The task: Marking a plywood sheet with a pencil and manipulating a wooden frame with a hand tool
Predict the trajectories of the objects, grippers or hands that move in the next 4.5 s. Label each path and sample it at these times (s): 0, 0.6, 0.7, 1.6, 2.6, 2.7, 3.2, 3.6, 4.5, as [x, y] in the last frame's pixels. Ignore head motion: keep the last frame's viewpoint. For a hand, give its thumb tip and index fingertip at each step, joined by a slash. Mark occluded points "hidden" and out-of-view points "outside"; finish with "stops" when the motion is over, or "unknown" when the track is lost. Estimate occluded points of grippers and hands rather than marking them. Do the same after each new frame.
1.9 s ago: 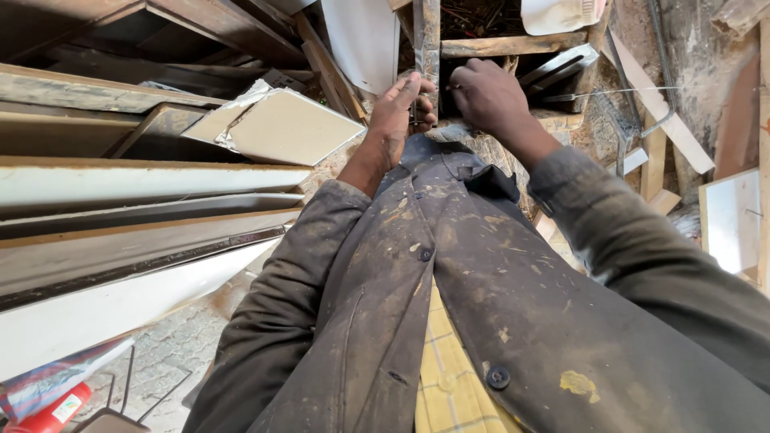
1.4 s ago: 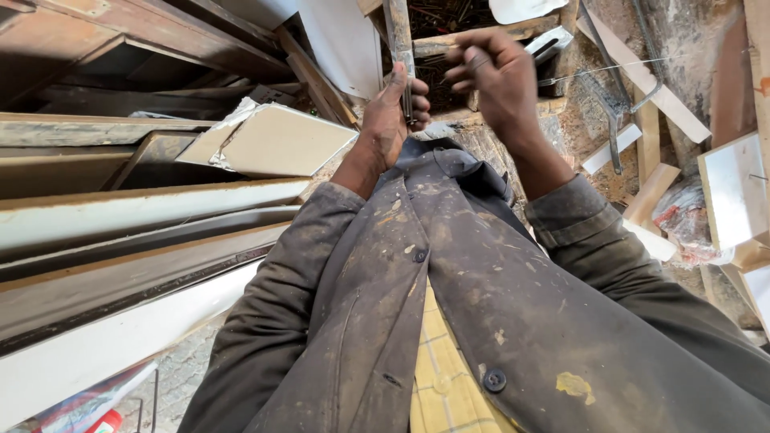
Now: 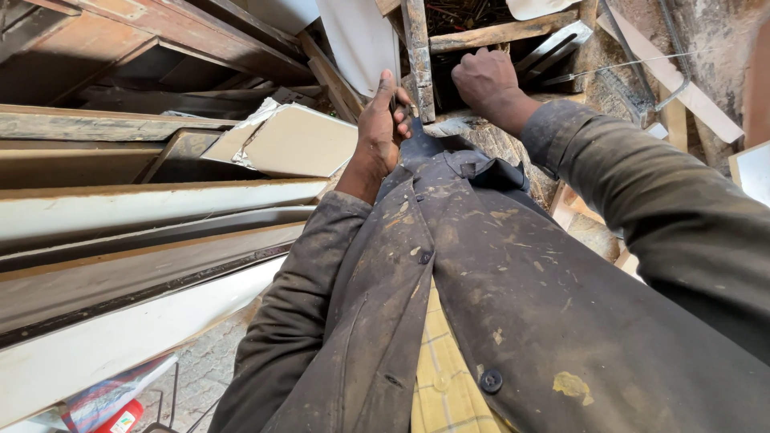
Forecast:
bunch of metal nails: [398, 108] [417, 103] [412, 107] [393, 117] [391, 114] [391, 114] [396, 114] [416, 109] [387, 122]
left hand: [387, 72]/[403, 102] [399, 70]/[429, 89] [394, 72]/[419, 93] [374, 80]/[393, 102] [375, 75]/[391, 97] [375, 75]/[390, 97] [378, 76]/[401, 100] [399, 73]/[425, 100] [368, 88]/[392, 117]
right hand: [471, 72]/[472, 85] [445, 81]/[441, 82] [453, 73]/[452, 76] [452, 96]/[451, 103] [453, 97]/[451, 101] [453, 96]/[452, 100] [443, 87]/[449, 92] [425, 115]/[428, 113] [467, 71]/[464, 82]

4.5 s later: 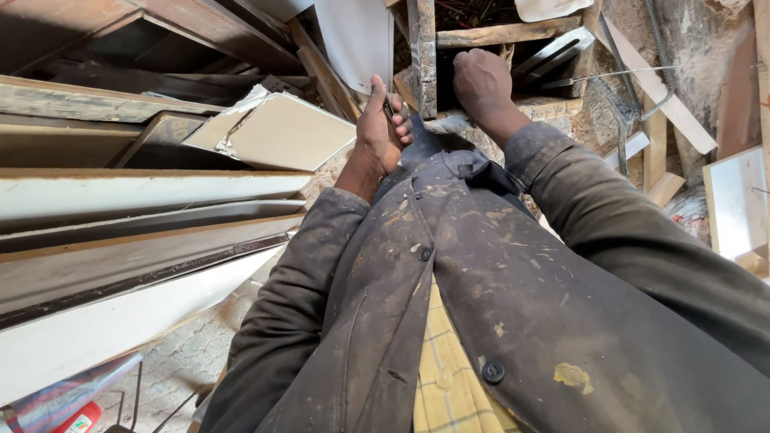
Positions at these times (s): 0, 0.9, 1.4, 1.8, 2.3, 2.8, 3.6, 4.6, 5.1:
bunch of metal nails: [391, 112] [399, 107] [398, 104] [401, 99] [439, 91] [427, 90] [425, 101] [381, 150] [372, 190]
left hand: [373, 76]/[396, 107] [385, 70]/[404, 103] [383, 69]/[403, 101] [390, 65]/[407, 99] [434, 52]/[436, 56] [412, 55]/[448, 75] [407, 65]/[430, 74] [354, 128]/[400, 128] [324, 169]/[388, 161]
right hand: [468, 67]/[464, 77] [462, 70]/[465, 82] [458, 71]/[462, 84] [453, 73]/[456, 81] [442, 87]/[446, 98] [467, 69]/[465, 79] [428, 88]/[433, 85] [387, 172]/[389, 174] [375, 207]/[377, 209]

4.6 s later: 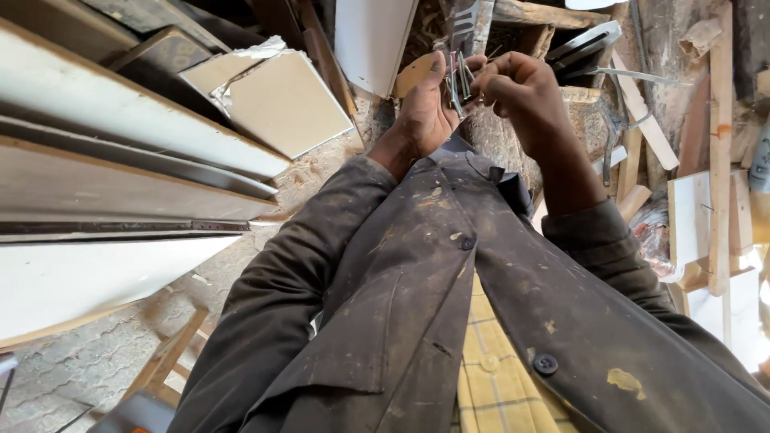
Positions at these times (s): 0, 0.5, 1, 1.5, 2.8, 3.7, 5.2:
bunch of metal nails: [457, 82] [455, 110] [460, 59] [458, 62] [448, 46] [495, 39] [438, 50]
left hand: [438, 53]/[482, 62] [418, 74]/[478, 83] [442, 12]/[474, 29] [444, 23]/[466, 46] [434, 5]/[456, 31] outside/[500, 43] [433, 8]/[444, 44]
right hand: [482, 87]/[486, 88] [465, 120]/[469, 120] [454, 57]/[465, 60] [531, 52]/[525, 50] [564, 21]/[540, 8] [543, 29]/outside [514, 47]/[520, 62]

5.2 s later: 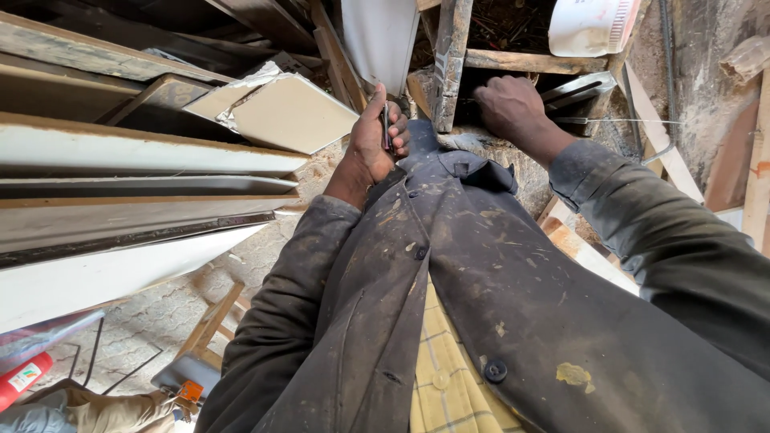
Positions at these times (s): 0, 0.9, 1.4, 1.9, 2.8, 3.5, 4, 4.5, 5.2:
bunch of metal nails: [386, 125] [420, 119] [416, 126] [418, 124] [409, 127] [414, 133] [399, 134] [388, 129] [422, 120]
left hand: [380, 84]/[392, 119] [416, 87]/[430, 111] [409, 84]/[425, 113] [407, 77]/[420, 117] [403, 86]/[409, 119] [410, 90]/[422, 120] [396, 95]/[406, 122] [381, 87]/[387, 129] [412, 79]/[442, 100]
right hand: [488, 95]/[496, 110] [427, 126]/[424, 114] [459, 112]/[456, 111] [465, 101]/[478, 104] [467, 94]/[484, 92] [453, 109]/[449, 110] [457, 111]/[457, 104] [594, 44]/[592, 44] [459, 86]/[444, 93]

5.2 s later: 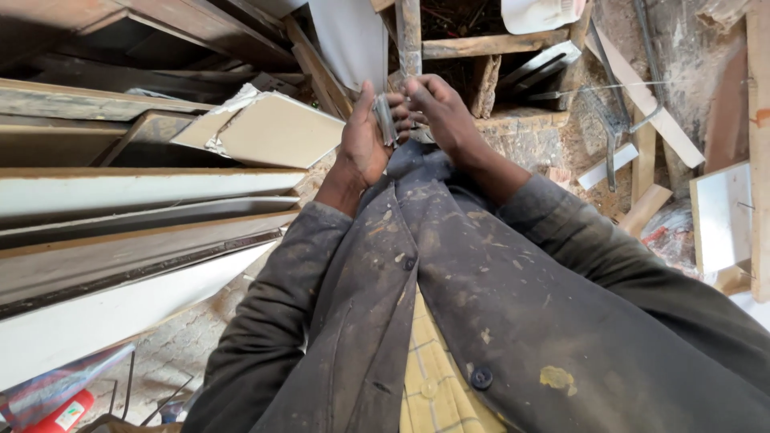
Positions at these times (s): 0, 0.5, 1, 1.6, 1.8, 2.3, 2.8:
bunch of metal nails: [385, 120] [416, 89] [314, 129] [294, 402] outside outside outside
left hand: [368, 81]/[402, 97] [396, 65]/[422, 54] [332, 150]/[320, 127] outside outside outside outside
right hand: [412, 82]/[401, 90] [422, 52]/[402, 59] [318, 107]/[318, 122] [289, 402]/[296, 409] outside outside outside

